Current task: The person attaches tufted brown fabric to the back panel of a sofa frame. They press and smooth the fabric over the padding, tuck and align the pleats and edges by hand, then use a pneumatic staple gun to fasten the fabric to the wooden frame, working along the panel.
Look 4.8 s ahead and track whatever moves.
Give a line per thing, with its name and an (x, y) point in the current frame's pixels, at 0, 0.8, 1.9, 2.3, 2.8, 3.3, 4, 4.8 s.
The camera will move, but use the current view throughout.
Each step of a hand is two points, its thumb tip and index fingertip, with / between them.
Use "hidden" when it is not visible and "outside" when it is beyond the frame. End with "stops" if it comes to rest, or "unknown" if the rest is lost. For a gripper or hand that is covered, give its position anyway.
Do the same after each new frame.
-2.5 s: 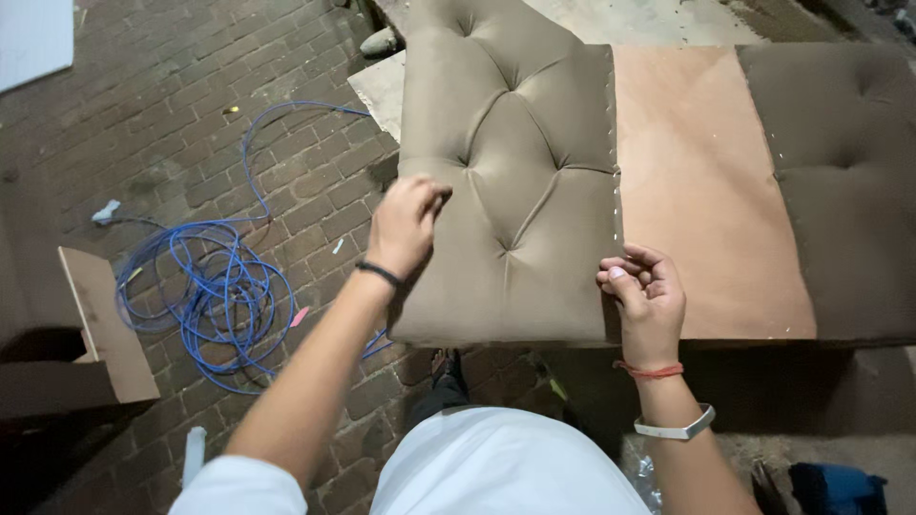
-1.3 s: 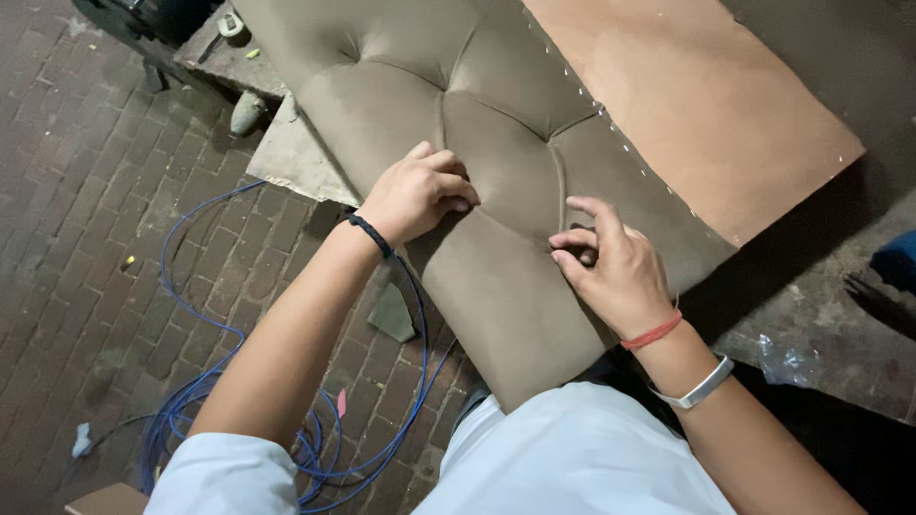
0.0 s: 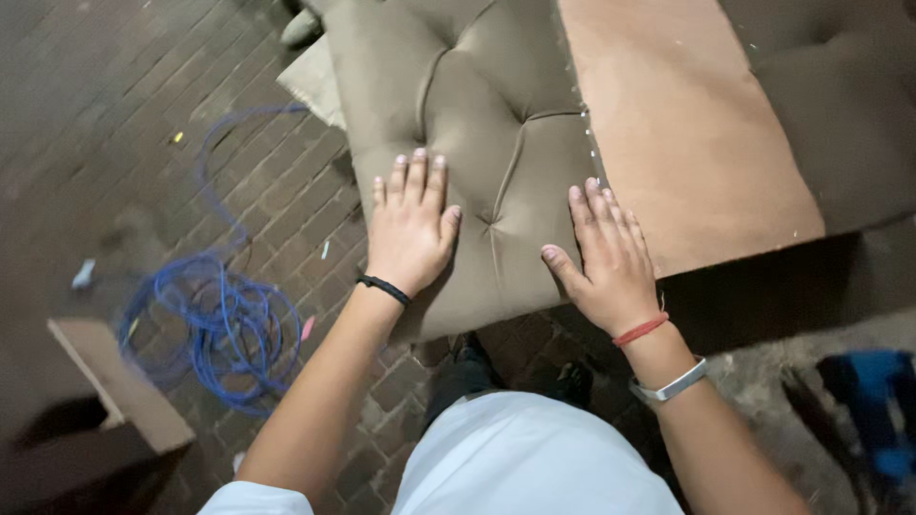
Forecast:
left hand: (455, 210)/(436, 158) (503, 304)/(494, 302) (487, 259)/(471, 268) (484, 253)/(462, 246) (512, 207)/(484, 203) (462, 149)/(446, 129) (453, 57)/(429, 32) (389, 3)/(394, 2)
right hand: (546, 250)/(578, 189) (534, 255)/(520, 241) (479, 233)/(470, 229) (483, 234)/(468, 216) (522, 187)/(510, 154) (508, 141)/(520, 134) (481, 15)/outside (397, 5)/(411, 3)

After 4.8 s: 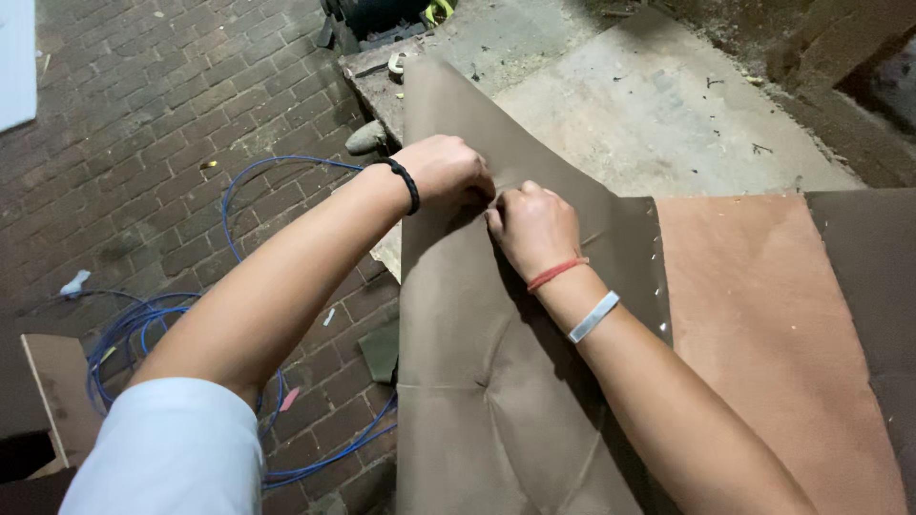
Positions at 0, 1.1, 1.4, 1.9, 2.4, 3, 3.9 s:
tufted brown sofa panel: (759, 358) (759, 358) (737, 390) (744, 395) (602, 479) (577, 426) (577, 426)
left hand: (479, 200)/(484, 195) (588, 385)/(590, 280) outside/(728, 508) outside outside outside (820, 513)/(790, 491)
right hand: (489, 212)/(504, 210) (734, 460)/(742, 438) outside outside outside outside (865, 488)/(866, 468)

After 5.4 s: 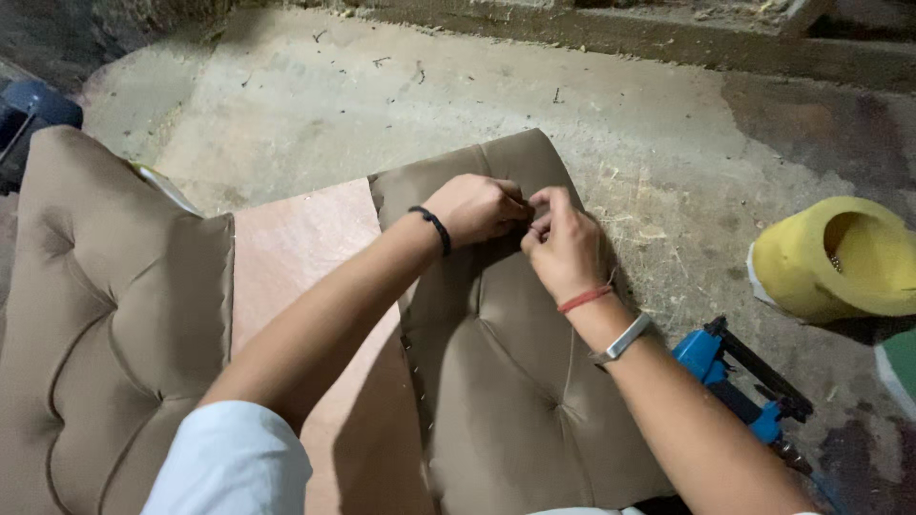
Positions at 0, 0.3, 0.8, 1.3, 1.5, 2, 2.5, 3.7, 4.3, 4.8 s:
left hand: (511, 230)/(519, 221) (515, 229)/(519, 220) (511, 228)/(523, 222) (499, 234)/(512, 225) (483, 221)/(493, 195) (486, 315)/(465, 261) (489, 358)/(464, 312) (475, 313)/(486, 301) (478, 329)/(461, 282) (488, 371)/(466, 315)
right hand: (534, 233)/(538, 200) (541, 246)/(541, 221) (572, 285)/(590, 255) (567, 280)/(575, 253) (581, 281)/(587, 252) (588, 299)/(592, 271) (558, 285)/(546, 263) (557, 342)/(560, 304) (553, 345)/(574, 282) (557, 332)/(571, 275)

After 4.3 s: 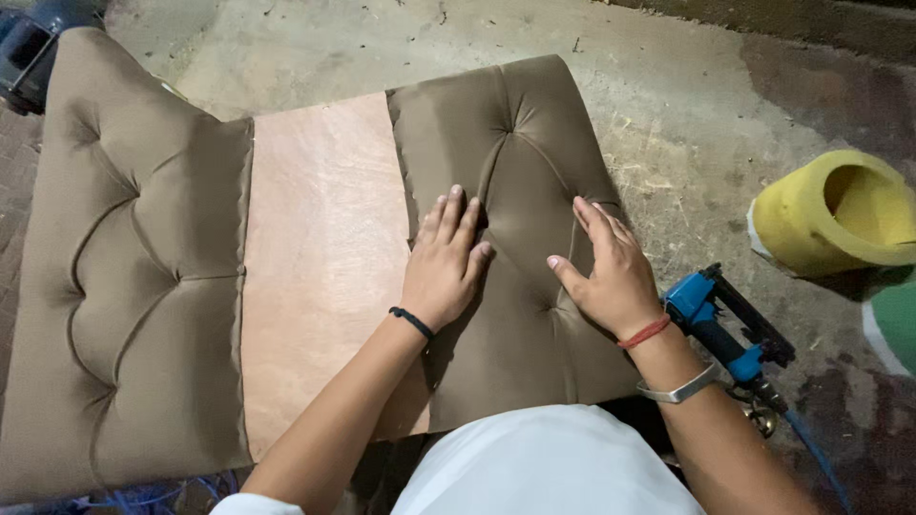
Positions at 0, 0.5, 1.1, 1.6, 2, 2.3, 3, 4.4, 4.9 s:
left hand: (484, 243)/(471, 198) (490, 282)/(473, 229) (489, 270)/(468, 222) (497, 237)/(463, 182) (488, 146)/(467, 100) (487, 116)/(465, 72) (478, 73)/(469, 90) (479, 220)/(435, 172) (496, 285)/(437, 233)
right hand: (554, 261)/(580, 200) (558, 250)/(578, 194) (546, 257)/(565, 198) (521, 263)/(542, 193) (492, 185)/(519, 117) (499, 147)/(514, 94) (497, 71)/(498, 69) (504, 240)/(505, 186) (500, 230)/(500, 176)

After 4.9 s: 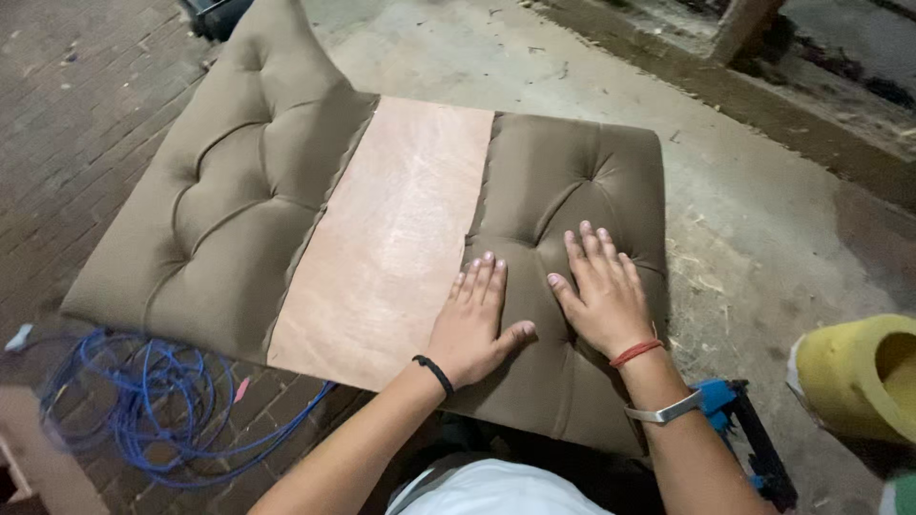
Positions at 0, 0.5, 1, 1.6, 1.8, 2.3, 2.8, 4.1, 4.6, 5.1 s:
blue pneumatic staple gun: (737, 429) (737, 429) (737, 429) (737, 429) (737, 429) (725, 437) (723, 394) (753, 458) (793, 478) (793, 478)
brass-handled scissors: hidden hidden outside outside outside outside outside outside outside (803, 498)
left hand: (531, 324)/(497, 259) (522, 323)/(492, 264) (502, 427)/(502, 346) (493, 429)/(501, 365) (476, 410)/(492, 368) (554, 413)/(539, 342) (550, 387)/(540, 322) (545, 387)/(535, 325) (535, 390)/(523, 329) (608, 417)/(585, 335)
right hand: (553, 278)/(571, 231) (554, 278)/(566, 235) (537, 374)/(561, 341) (526, 476)/(545, 437) outside/(695, 493) (695, 470)/(725, 453) (698, 419)/(723, 391) (738, 505)/(768, 450) (675, 513)/(689, 481) (758, 466)/(762, 460)

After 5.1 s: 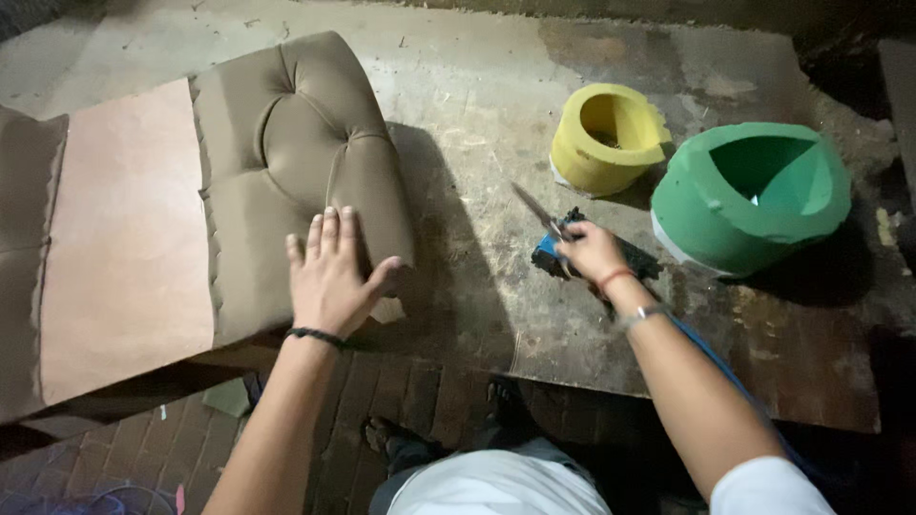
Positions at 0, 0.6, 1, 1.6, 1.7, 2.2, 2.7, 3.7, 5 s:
brass-handled scissors: (555, 229) (521, 156) (520, 168) (520, 168) (520, 168) (520, 168) (520, 168) (520, 168) hidden
left hand: (396, 257)/(343, 205) (393, 232)/(357, 186) (369, 233)/(339, 199) (296, 275)/(259, 237) (295, 273)/(259, 238) (288, 277)/(252, 243) (196, 287)/(204, 271) (50, 254)/outside outside
right hand: (553, 240)/(559, 236) (508, 179)/(515, 162) (343, 193)/(323, 164) (329, 172)/(331, 119) (329, 173)/(331, 119) (304, 213)/(309, 157) (241, 263)/(237, 204) (123, 222)/(165, 177) outside

